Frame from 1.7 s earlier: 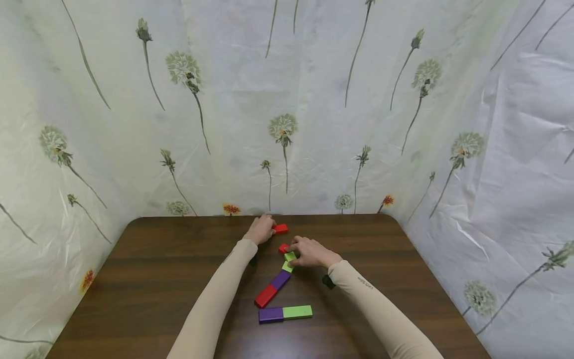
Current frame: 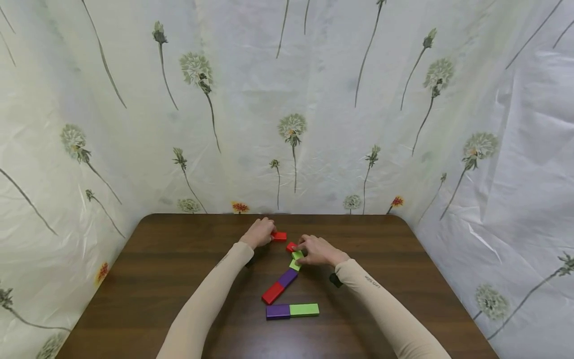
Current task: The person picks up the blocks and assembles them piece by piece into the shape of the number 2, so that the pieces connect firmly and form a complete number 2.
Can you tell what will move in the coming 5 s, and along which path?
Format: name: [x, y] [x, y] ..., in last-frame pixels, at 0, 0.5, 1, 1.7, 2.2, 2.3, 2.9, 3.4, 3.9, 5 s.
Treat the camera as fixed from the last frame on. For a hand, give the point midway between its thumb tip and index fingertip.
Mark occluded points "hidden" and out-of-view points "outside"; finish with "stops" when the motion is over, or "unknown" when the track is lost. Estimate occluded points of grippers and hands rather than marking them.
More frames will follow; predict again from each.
left hand: [285, 234] [288, 236] [289, 237] [290, 237] [287, 231] [287, 230] [281, 227] [274, 225] [269, 226] [274, 226]

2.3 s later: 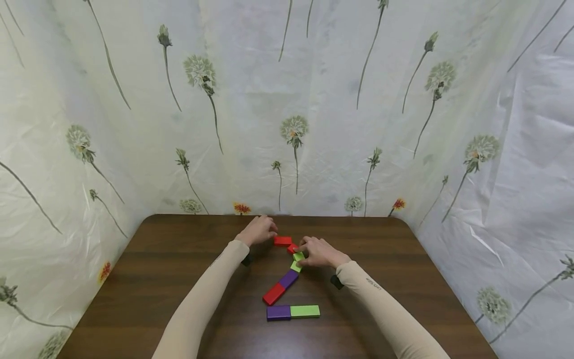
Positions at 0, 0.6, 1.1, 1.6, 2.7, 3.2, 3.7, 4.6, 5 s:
left hand: [288, 232] [283, 228] [275, 226] [270, 227] [275, 228] [277, 229] [276, 230] [277, 235] [279, 237]

